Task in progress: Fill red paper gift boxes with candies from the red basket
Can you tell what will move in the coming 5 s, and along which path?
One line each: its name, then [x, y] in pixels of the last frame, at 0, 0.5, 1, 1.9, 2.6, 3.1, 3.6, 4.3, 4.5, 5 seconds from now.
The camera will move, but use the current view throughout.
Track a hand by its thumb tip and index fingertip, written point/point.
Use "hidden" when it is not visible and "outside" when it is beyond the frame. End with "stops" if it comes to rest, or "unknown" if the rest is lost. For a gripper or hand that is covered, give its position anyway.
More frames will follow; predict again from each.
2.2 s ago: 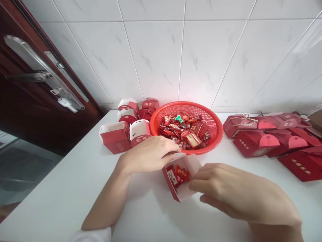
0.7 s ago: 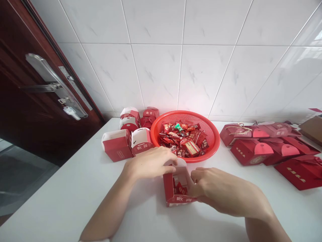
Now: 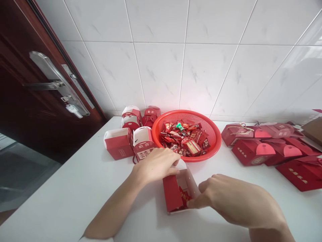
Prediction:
red paper gift box: [180, 190] [178, 189] [179, 191] [179, 191] [193, 197] [284, 181] [297, 173] [301, 182] stops
red gift box with cord handles: [143, 143] [143, 143] [143, 143] [143, 143] [143, 143] [143, 143] [143, 143] [143, 143] [138, 154] [143, 155]
left hand: [177, 170]/[171, 171] [169, 182]/[174, 174] [170, 179]/[175, 170] [177, 195]/[177, 177] [181, 190]/[179, 185] [177, 187]/[182, 167] [162, 161]/[167, 149] [139, 141]/[141, 138] [144, 146]/[145, 141] [146, 156]/[151, 157]
right hand: [220, 200]/[189, 216] [200, 201]/[191, 210] [188, 216]/[187, 208] [188, 192]/[189, 181] [186, 204]/[192, 176] [281, 181]/[296, 170] [288, 169]/[306, 163] [202, 165]/[201, 152] stops

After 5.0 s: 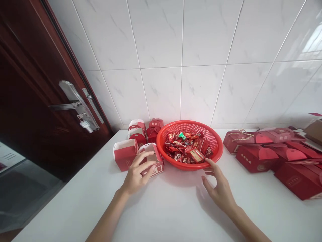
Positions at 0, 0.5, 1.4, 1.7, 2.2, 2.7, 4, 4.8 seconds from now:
red gift box with cord handles: [151, 160] [157, 171] [180, 201] [184, 199] [181, 192] [181, 195] [183, 192] [183, 192]
left hand: [152, 164]/[157, 165] [161, 175]/[168, 174] [194, 234]/[195, 227] outside/[200, 225] [171, 191]/[181, 193] [173, 199]/[175, 179] [183, 159]/[185, 157] [181, 155]/[187, 147]
right hand: [205, 174]/[205, 159] [203, 175]/[205, 158] [199, 214]/[193, 176] [197, 214]/[195, 174] [204, 188]/[207, 200] [204, 205]/[212, 223] [208, 197]/[207, 209] [212, 187]/[214, 201]

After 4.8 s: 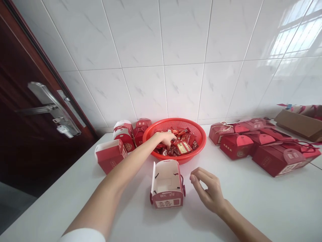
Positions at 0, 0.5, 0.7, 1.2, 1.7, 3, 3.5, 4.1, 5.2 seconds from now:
handful of red wrapped candies: hidden hidden hidden hidden hidden hidden hidden [179, 132] [188, 140]
left hand: [168, 151]/[175, 144] [175, 141]/[174, 138] [176, 135]/[175, 137] [177, 134]/[175, 138] [175, 157]/[180, 143] [174, 143]/[180, 135] [177, 132]/[179, 122] [182, 134]/[181, 121] [176, 138]/[177, 129]
right hand: [194, 175]/[196, 188] [192, 175]/[195, 188] [192, 175]/[194, 187] [192, 174]/[195, 187] [192, 174]/[195, 188] [187, 174]/[189, 184] [190, 172]/[191, 181] [182, 139]/[186, 134] [192, 144]/[189, 135]

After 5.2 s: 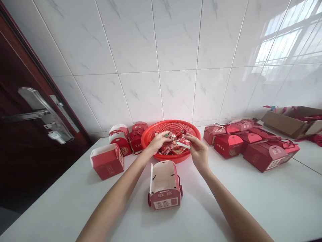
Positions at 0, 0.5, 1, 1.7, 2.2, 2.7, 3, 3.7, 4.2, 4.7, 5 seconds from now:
handful of red wrapped candies: [183, 141] [183, 141] [191, 140] stops
left hand: [172, 140]/[173, 132] [180, 144]/[181, 139] [189, 140]/[191, 139] [174, 138]/[174, 137] [175, 132]/[170, 134] [189, 136]/[183, 138] [189, 135]/[183, 139] [165, 153]/[170, 152] [167, 148]/[170, 147] [169, 152]/[170, 149] [171, 141]/[174, 138]
right hand: [187, 144]/[184, 137] [181, 144]/[184, 136] [188, 138]/[186, 136] [189, 137]/[189, 136] [188, 137]/[188, 137] [187, 138]/[186, 136] [185, 139]/[185, 136] stops

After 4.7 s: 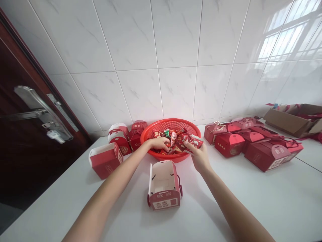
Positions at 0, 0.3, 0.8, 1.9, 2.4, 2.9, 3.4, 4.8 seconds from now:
left hand: [168, 151]/[169, 148] [170, 140]/[174, 137] [158, 145]/[163, 141] [160, 140]/[157, 141] [157, 155]/[165, 140] [165, 139]/[166, 134] [162, 136]/[164, 136] [162, 134]/[163, 132]

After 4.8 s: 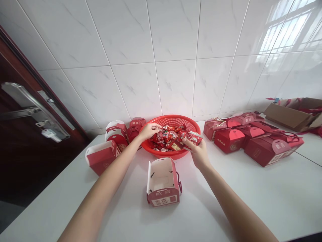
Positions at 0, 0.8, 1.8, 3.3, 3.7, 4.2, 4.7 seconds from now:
left hand: [160, 131]/[161, 129] [166, 133]/[165, 133] [179, 134]/[181, 133] [180, 127]/[180, 130] [167, 140]/[171, 136] [164, 142]/[168, 141] [174, 133]/[170, 132]
right hand: [183, 137]/[183, 134] [191, 133]/[192, 132] [188, 134]/[191, 131] stops

